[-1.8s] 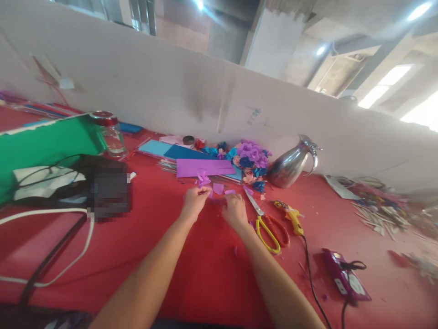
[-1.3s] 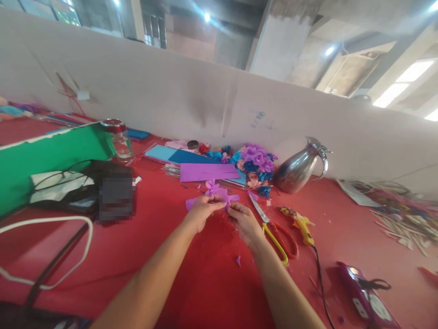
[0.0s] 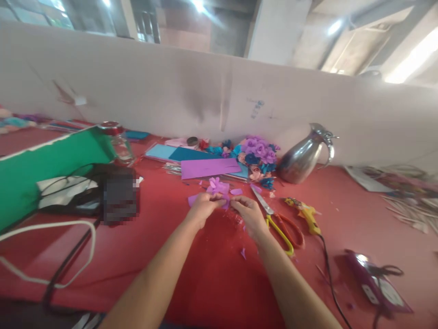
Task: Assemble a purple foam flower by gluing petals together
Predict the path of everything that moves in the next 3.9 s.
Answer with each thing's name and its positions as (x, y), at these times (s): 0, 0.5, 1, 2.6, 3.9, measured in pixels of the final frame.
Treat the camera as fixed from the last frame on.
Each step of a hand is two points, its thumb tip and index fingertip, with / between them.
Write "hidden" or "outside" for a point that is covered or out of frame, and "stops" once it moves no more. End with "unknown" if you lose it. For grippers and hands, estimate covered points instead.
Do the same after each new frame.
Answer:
left hand: (231, 201)/(226, 202) (231, 201)/(225, 199) (231, 201)/(227, 199) (229, 195)/(223, 194) (223, 198)/(220, 193)

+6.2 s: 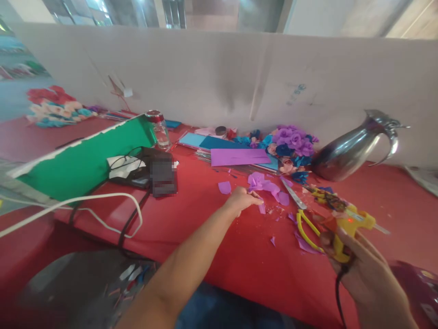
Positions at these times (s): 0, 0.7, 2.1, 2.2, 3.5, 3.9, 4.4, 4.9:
purple foam flower on a stem: (256, 182) (258, 181) (258, 181) (259, 181) (259, 181) (258, 177) (265, 178) (264, 176)
strip of purple foam petals: (273, 189) (273, 189) (273, 189) (273, 189) (273, 189) (273, 189) (275, 183) (281, 183)
yellow hot glue gun: (350, 221) (294, 227) (292, 224) (289, 223) (349, 213) (354, 213) (360, 214) (360, 214)
left hand: (264, 202)/(260, 202) (260, 203)/(258, 203) (258, 206)/(258, 206) (258, 206)/(258, 206) (259, 204)/(258, 204) (264, 189)/(262, 191) (273, 192)/(262, 195) (265, 180)/(261, 179)
right hand: (335, 229)/(334, 228) (290, 238)/(288, 238) (290, 234)/(288, 228) (289, 234)/(287, 227) (336, 217)/(336, 226) unknown

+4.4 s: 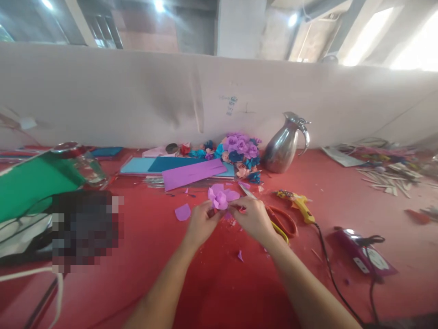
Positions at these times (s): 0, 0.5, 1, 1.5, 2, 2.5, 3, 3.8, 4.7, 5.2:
purple foam flower on a stem: (218, 196) (215, 196) (222, 198) (221, 198) (225, 208) (220, 192) (219, 192) (209, 192) (216, 194) (217, 193)
left hand: (228, 211)/(219, 216) (216, 201)/(213, 200) (225, 205)/(220, 204) (224, 207)/(217, 204) (223, 210)/(219, 205) (217, 204)/(213, 199) (216, 201)/(213, 196) (211, 199)/(209, 195) (219, 204)/(216, 201) (224, 206)/(217, 204)
right hand: (233, 208)/(225, 207) (247, 190)/(244, 191) (248, 189)/(244, 191) (247, 188)/(246, 191) (247, 189)/(247, 192) (248, 189)/(247, 192) (247, 190)/(247, 193) (246, 189)/(246, 191) (244, 190)/(244, 193) (243, 191)/(243, 195)

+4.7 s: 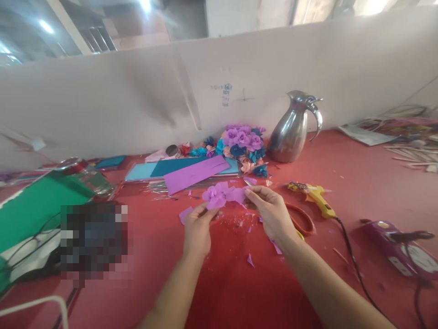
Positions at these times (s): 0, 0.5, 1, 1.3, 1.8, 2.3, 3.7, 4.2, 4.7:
left hand: (220, 206)/(217, 202) (226, 209)/(218, 206) (226, 206)/(220, 205) (227, 206)/(222, 204) (227, 206)/(224, 205) (229, 205)/(227, 201) (225, 206)/(224, 203) (229, 206)/(227, 199) (223, 210)/(223, 215)
right hand: (245, 190)/(246, 193) (244, 192)/(245, 195) (241, 193)/(242, 196) (241, 193)/(243, 197) (242, 192)/(243, 196) (239, 193)/(238, 197) (234, 205)/(230, 200) (230, 205)/(225, 204) (231, 207)/(222, 204)

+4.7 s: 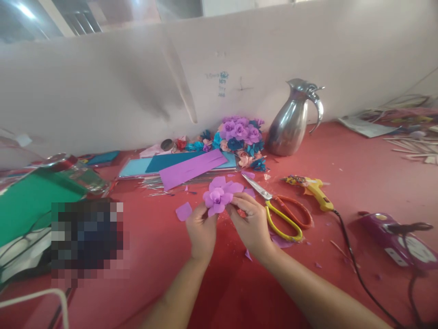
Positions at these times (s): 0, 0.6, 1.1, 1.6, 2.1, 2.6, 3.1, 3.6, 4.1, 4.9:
left hand: (220, 206)/(220, 211) (222, 201)/(220, 201) (227, 206)/(226, 205) (219, 207)/(223, 207) (215, 207)/(220, 204) (207, 201)/(210, 199) (210, 203)/(213, 198) (215, 205)/(218, 199) (222, 204)/(215, 201) (221, 203)/(218, 197)
right hand: (228, 203)/(218, 200) (227, 203)/(221, 200) (228, 203)/(222, 200) (227, 203)/(220, 203) (234, 206)/(230, 200) (251, 188)/(247, 185) (229, 192)/(225, 194) (231, 186)/(224, 194) (223, 201)/(220, 197) (222, 201)/(221, 199)

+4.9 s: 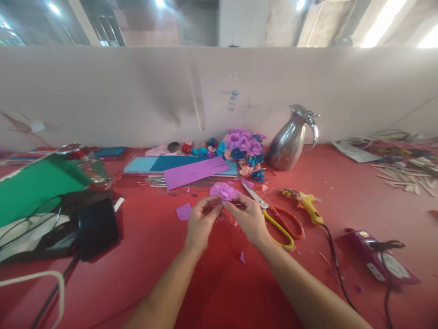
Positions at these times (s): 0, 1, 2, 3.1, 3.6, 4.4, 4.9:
purple foam flower on a stem: (222, 192) (221, 195) (222, 196) (217, 197) (224, 195) (223, 199) (231, 215)
strip of purple foam petals: (235, 195) (234, 196) (237, 199) (234, 194) (243, 184) (241, 183) (237, 185)
left hand: (223, 205)/(221, 199) (222, 205)/(221, 212) (223, 205)/(222, 216) (213, 203)/(219, 197) (219, 204)/(222, 199) (221, 205)/(223, 203) (224, 213)/(228, 212)
right hand: (225, 203)/(223, 202) (225, 209)/(221, 211) (224, 210)/(223, 218) (230, 207)/(224, 205) (239, 193)/(234, 200) (237, 191)/(229, 199) (230, 200)/(233, 208)

